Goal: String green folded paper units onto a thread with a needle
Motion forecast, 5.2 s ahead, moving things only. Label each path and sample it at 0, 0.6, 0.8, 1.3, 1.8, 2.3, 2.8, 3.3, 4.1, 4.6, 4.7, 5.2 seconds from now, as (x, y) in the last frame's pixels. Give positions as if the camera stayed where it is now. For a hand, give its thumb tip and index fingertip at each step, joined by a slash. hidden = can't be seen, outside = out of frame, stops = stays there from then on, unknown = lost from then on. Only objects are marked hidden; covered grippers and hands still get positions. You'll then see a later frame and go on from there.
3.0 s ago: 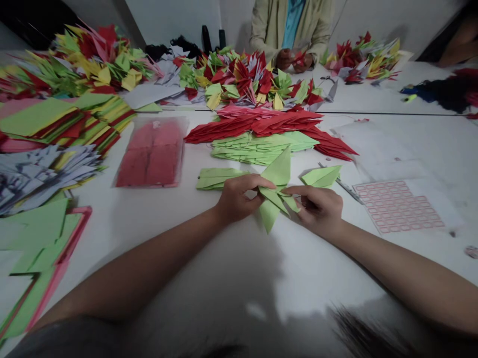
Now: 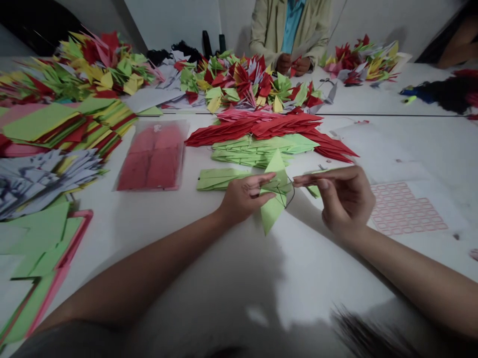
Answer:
green folded paper crane with black thread loop: hidden (275, 190) (277, 191) (277, 194) (272, 182) (271, 182) (267, 185) (275, 203) (273, 204) (273, 201) (273, 201) (272, 197)
right hand: (320, 185)/(319, 181) (318, 192)/(328, 190) (305, 200)/(314, 196) (297, 218)/(294, 225) (292, 198)/(290, 198) (292, 192)/(289, 194) (304, 185)/(306, 188) (297, 186)/(301, 186) (290, 194)/(286, 192) (286, 197)/(284, 196) (286, 197)/(285, 196) (286, 192)/(290, 191)

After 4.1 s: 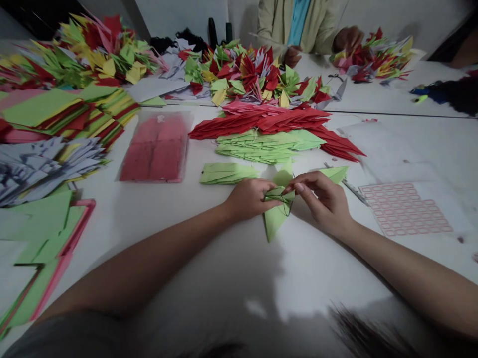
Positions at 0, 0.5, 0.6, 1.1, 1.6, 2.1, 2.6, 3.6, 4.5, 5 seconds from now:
green folded paper crane with black thread loop: (278, 199) (278, 197) (278, 197) (277, 192) (278, 191) (274, 186) (275, 177) (283, 181) (284, 193) (284, 191)
left hand: (283, 204)/(277, 194) (281, 199)/(278, 195) (281, 197)/(279, 195) (278, 193)/(279, 191) (278, 192)/(280, 189) (277, 188)/(257, 196) (274, 180)/(262, 189) (272, 180)/(269, 184) (280, 194)/(279, 188) (278, 191)/(276, 190)
right hand: (296, 189)/(293, 187) (292, 193)/(289, 191) (292, 193)/(291, 191) (292, 187)/(296, 186) (296, 181)/(298, 181) (315, 167)/(308, 166) (296, 180)/(290, 178) (302, 177)/(304, 178) (292, 195)/(288, 191) (291, 193)/(292, 191)

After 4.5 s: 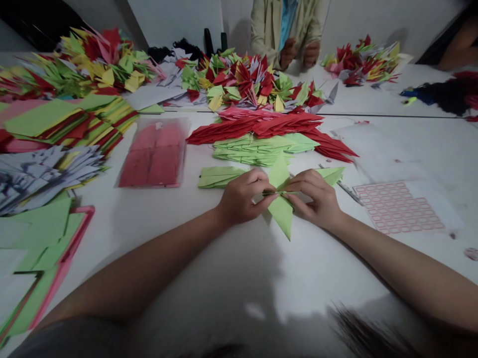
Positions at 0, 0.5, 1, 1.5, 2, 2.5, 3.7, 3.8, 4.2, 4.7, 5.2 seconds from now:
green folded paper crane with black thread loop: (279, 195) (279, 193) (276, 191) (279, 184) (274, 182) (275, 181) (284, 183) (285, 184) (287, 191) (287, 185) (287, 186)
left hand: (275, 197)/(275, 191) (273, 194)/(272, 193) (274, 189)/(261, 195) (259, 187)/(267, 168) (263, 188)/(256, 195) (261, 186)/(257, 191) (270, 193)/(273, 186) (272, 196)/(275, 187) (276, 201)/(278, 195) (270, 193)/(275, 187) (273, 199)/(277, 196)
right hand: (287, 197)/(283, 193) (285, 195)/(286, 193) (290, 193)/(290, 190) (292, 187)/(296, 188) (292, 184)/(290, 187) (315, 174)/(314, 175) (293, 192)/(289, 189) (294, 192)/(289, 189) (291, 197)/(287, 196) (292, 195)/(291, 191) (289, 201)/(286, 197)

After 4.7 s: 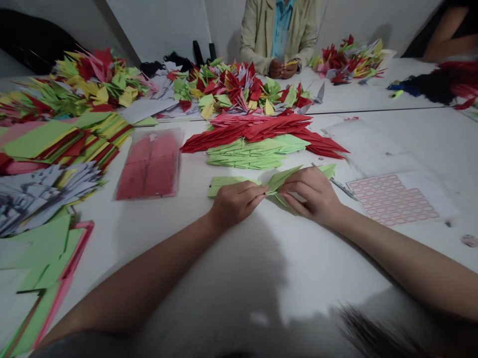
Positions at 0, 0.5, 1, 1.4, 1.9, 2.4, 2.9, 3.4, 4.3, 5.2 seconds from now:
left hand: (263, 196)/(267, 190) (266, 202)/(269, 199) (268, 210)/(272, 207) (265, 205)/(268, 202) (266, 200)/(266, 195) (266, 203)/(269, 197) (266, 202)/(269, 197) (266, 204)/(271, 199) (264, 203)/(272, 199) (265, 197)/(265, 192)
right hand: (283, 196)/(281, 193) (281, 203)/(277, 199) (286, 202)/(282, 202) (294, 191)/(290, 191) (281, 199)/(278, 195) stops

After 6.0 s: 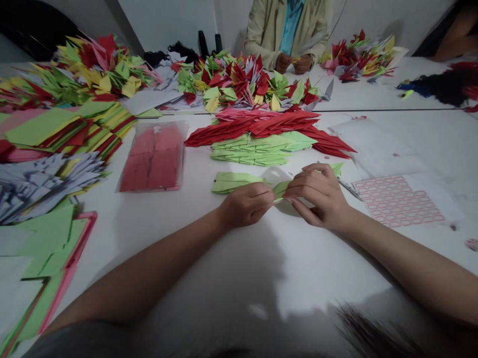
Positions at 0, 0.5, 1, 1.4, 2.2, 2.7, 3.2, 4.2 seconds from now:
green folded paper crane with black thread loop: (281, 191) (291, 184) (286, 189) (285, 179) (282, 182) (283, 174) (281, 177) (280, 182)
left hand: (272, 203)/(273, 204) (269, 195)/(271, 193) (273, 195)/(274, 190) (266, 186)/(269, 184) (270, 189)/(272, 188) (257, 178)/(258, 162) (262, 183)/(270, 180) (267, 186)/(270, 180)
right hand: (290, 199)/(285, 198) (294, 191)/(297, 172) (289, 193)/(290, 189) (301, 182)/(303, 176) (292, 191)/(293, 188) (312, 170)/(313, 170) (303, 180)/(307, 165) (298, 183)/(296, 181)

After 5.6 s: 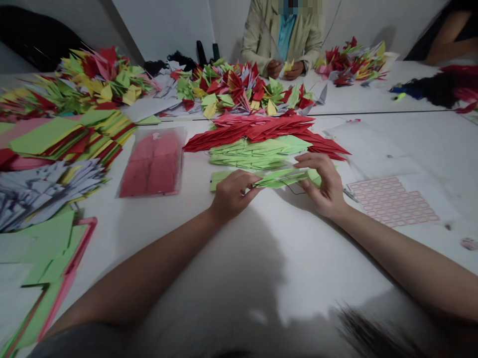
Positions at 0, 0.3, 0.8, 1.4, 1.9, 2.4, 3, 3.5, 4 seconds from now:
green folded paper crane with black thread loop: (278, 180) (277, 189) (277, 201) (285, 203) (285, 196) (280, 203) (276, 206) (277, 201) (275, 201)
left hand: (261, 186)/(261, 184) (264, 194)/(268, 190) (272, 207)/(271, 201) (275, 214)/(273, 212) (269, 208)/(271, 203) (270, 209)/(275, 204) (273, 210)/(272, 206) (269, 206)/(275, 203) (268, 206)/(273, 205)
right hand: (300, 182)/(295, 171) (289, 192)/(287, 190) (282, 204)/(279, 202) (290, 205)/(288, 204) (287, 209)/(282, 188) (283, 208)/(281, 202) stops

